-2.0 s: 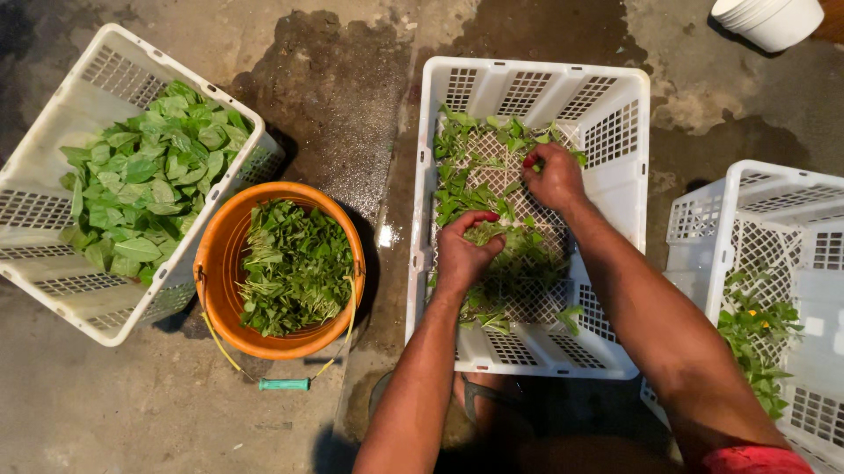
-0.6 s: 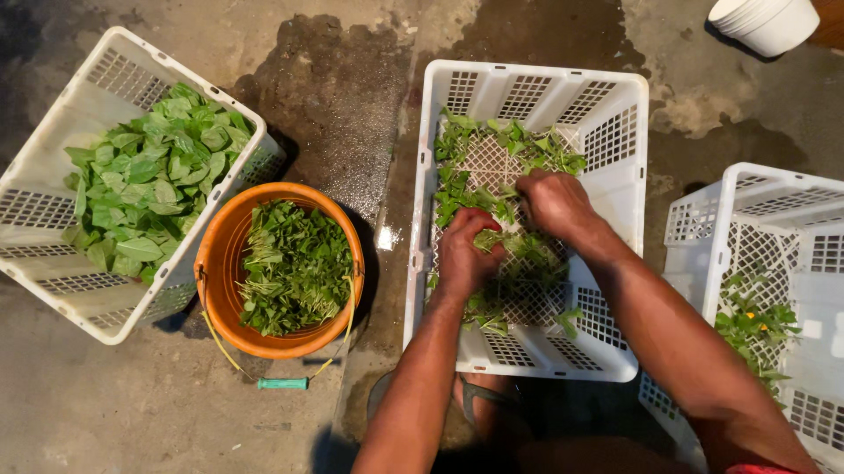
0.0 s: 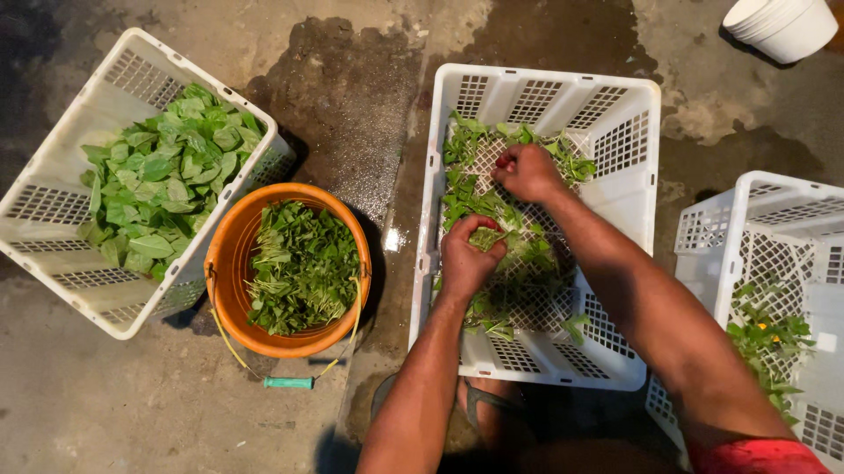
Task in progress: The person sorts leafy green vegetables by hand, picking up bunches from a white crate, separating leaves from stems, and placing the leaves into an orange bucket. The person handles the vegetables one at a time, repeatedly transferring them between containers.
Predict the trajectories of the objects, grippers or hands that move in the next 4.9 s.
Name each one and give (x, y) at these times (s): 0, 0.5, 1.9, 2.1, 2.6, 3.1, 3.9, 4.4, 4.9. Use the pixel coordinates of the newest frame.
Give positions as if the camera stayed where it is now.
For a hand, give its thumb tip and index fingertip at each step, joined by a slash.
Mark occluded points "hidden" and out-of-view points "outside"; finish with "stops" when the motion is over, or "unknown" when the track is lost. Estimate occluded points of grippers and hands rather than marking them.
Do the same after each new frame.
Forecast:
bunch of leafy green sprigs: (498, 244) (493, 243) (487, 242) (486, 242) (499, 244) (512, 254) (514, 254) (523, 260) (515, 260)
left hand: (500, 241)/(492, 227) (501, 246)/(493, 232) (498, 246)/(491, 233) (497, 246)/(492, 233) (503, 242)/(494, 229) (516, 265)/(515, 226) (514, 259)/(515, 238) (519, 282)/(528, 264) (513, 269)/(511, 247)
right hand: (494, 175)/(500, 166) (491, 152)/(495, 152) (474, 160)/(478, 158) (475, 159)/(480, 155) (526, 180)/(526, 176) (532, 229)/(521, 227) (534, 206)/(535, 193) (549, 249)/(552, 248) (524, 245)/(517, 242)

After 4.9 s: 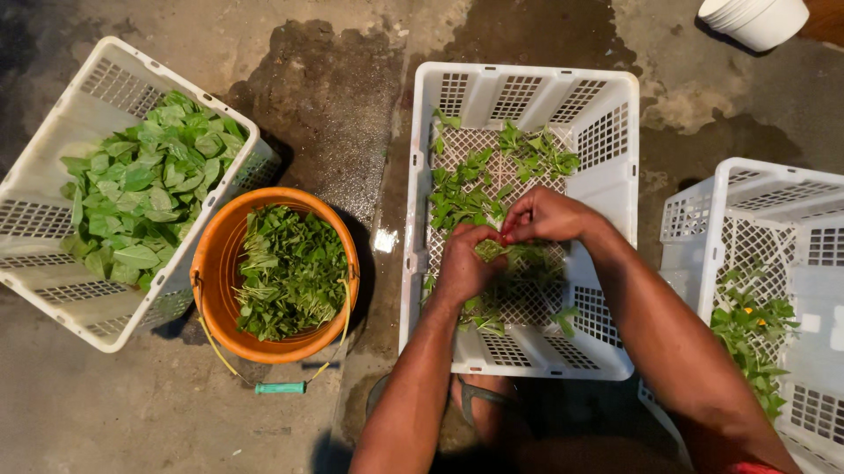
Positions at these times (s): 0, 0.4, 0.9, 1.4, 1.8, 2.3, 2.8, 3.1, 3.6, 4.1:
bunch of leafy green sprigs: (502, 254) (504, 253) (487, 241) (487, 243) (487, 244) (497, 251) (491, 244) (490, 241) (494, 247) (496, 253)
left hand: (501, 263)/(498, 242) (510, 272)/(508, 251) (492, 239)/(481, 207) (496, 242)/(489, 210) (488, 244)/(486, 230) (501, 258)/(499, 238) (494, 250)/(485, 232) (494, 245)/(486, 219) (498, 249)/(494, 233) (501, 256)/(499, 239)
right hand: (511, 240)/(504, 237) (471, 193)/(461, 156) (525, 183)/(526, 171) (517, 214)/(517, 201) (523, 223)/(517, 213) (513, 234)/(508, 231) (505, 223)/(496, 222) (500, 173)/(501, 165) (508, 183)/(512, 181) (505, 237)/(504, 233)

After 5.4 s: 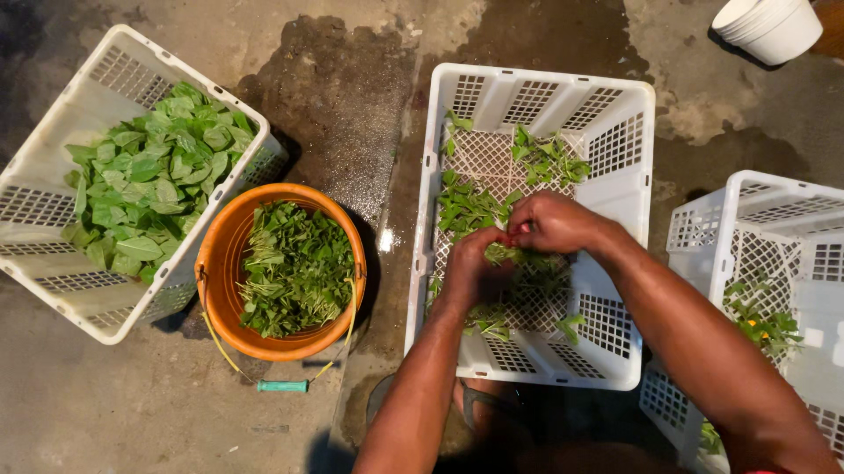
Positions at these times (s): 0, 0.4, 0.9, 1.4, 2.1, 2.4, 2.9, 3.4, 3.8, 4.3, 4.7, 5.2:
left hand: (508, 262)/(507, 243) (511, 262)/(509, 246) (505, 257)/(501, 224) (507, 252)/(504, 233) (505, 248)/(499, 226) (514, 257)/(510, 214) (506, 254)/(501, 235) (512, 256)/(509, 233) (510, 265)/(509, 239) (506, 265)/(502, 239) (503, 262)/(503, 233) (507, 266)/(501, 221)
right hand: (521, 244)/(513, 239) (546, 143)/(561, 141) (513, 234)/(508, 223) (538, 204)/(530, 184) (557, 187)/(555, 179) (530, 230)/(525, 220) (560, 178)/(559, 160) (547, 183)/(546, 177) (509, 242)/(507, 239) (524, 178)/(527, 166) (525, 172)/(532, 166) (514, 238)/(513, 229)

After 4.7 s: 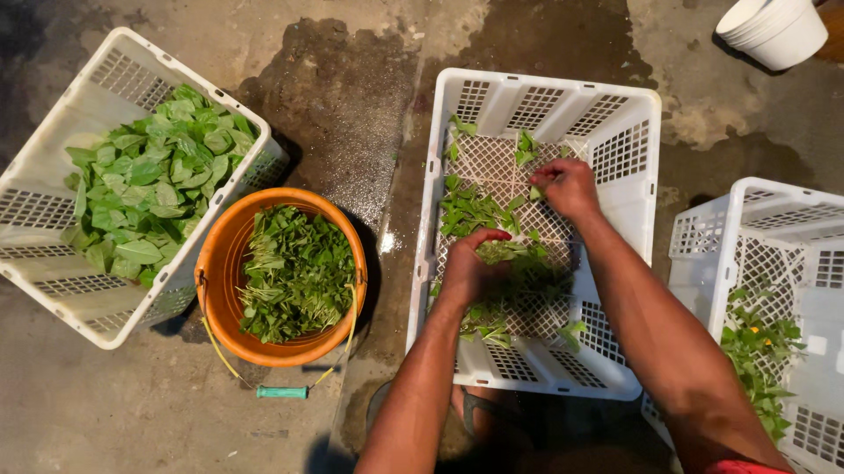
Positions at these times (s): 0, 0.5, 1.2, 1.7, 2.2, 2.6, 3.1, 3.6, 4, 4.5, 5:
right hand: (529, 179)/(536, 173) (518, 245)/(517, 236) (472, 144)/(479, 135) (471, 133)/(476, 132) (453, 144)/(467, 146) (459, 153)/(463, 149) (521, 244)/(514, 236) (522, 239)/(523, 232) (523, 244)/(510, 238) (563, 179)/(551, 161) (553, 171)/(529, 163)

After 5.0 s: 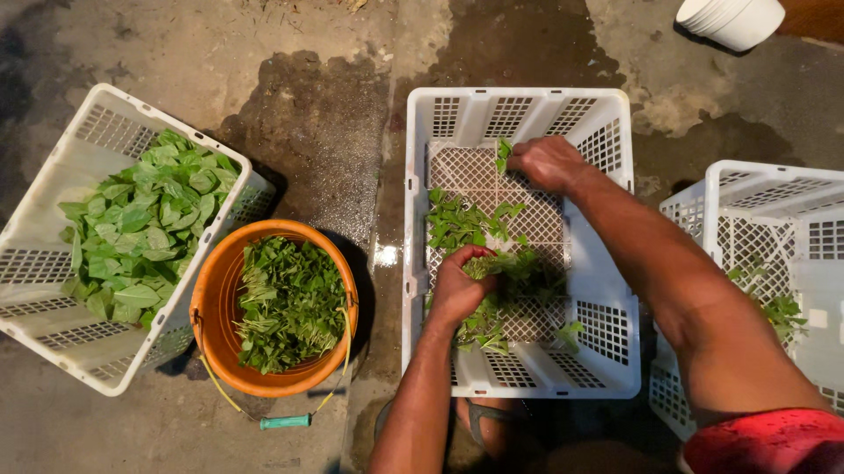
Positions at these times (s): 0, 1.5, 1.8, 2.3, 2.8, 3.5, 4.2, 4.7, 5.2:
bunch of leafy green sprigs: (496, 270) (488, 271) (492, 272) (487, 272) (483, 266) (482, 264) (497, 267) (504, 295) (512, 306)
left hand: (495, 280)/(494, 257) (495, 273)/(488, 249) (498, 278)/(492, 256) (496, 274)/(484, 253) (491, 266)/(482, 244) (488, 265)/(467, 239) (502, 274)/(487, 233) (511, 297)/(503, 271) (512, 314)/(502, 284)
right hand: (530, 172)/(506, 167) (503, 254)/(495, 247) (513, 251)/(507, 239) (499, 250)/(494, 244) (499, 246)/(496, 231) (522, 167)/(538, 164) (508, 256)/(501, 246) (511, 237)/(504, 219) (521, 226)/(518, 217)

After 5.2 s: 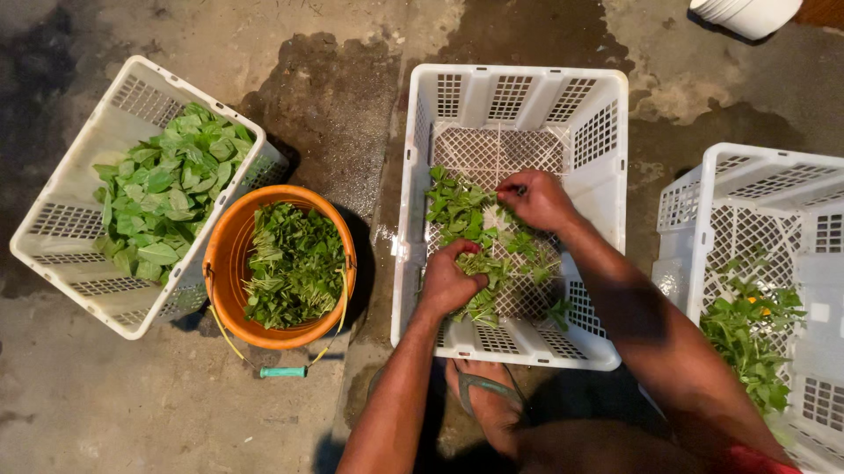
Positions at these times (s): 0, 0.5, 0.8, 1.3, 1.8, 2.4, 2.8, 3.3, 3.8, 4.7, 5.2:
bunch of leafy green sprigs: (484, 271) (494, 278) (487, 282) (484, 281) (483, 277) (477, 273) (462, 282) (382, 239) (443, 260) (464, 266) (465, 260)
left hand: (483, 279)/(476, 251) (495, 290)/(495, 265) (489, 295)/(491, 262) (486, 293)/(485, 264) (482, 292)/(482, 259) (478, 287)/(471, 255) (470, 297)/(473, 267) (385, 240)/(371, 212) (448, 272)/(446, 239) (478, 287)/(470, 254) (478, 278)/(469, 244)
right hand: (499, 199)/(497, 191) (504, 253)/(500, 248) (479, 217)/(478, 204) (471, 215)/(473, 207) (468, 208)/(468, 203) (478, 248)/(470, 233) (450, 259)/(422, 202) (506, 202)/(500, 179) (453, 188)/(466, 176) (446, 190)/(438, 183) (442, 192)/(440, 186)

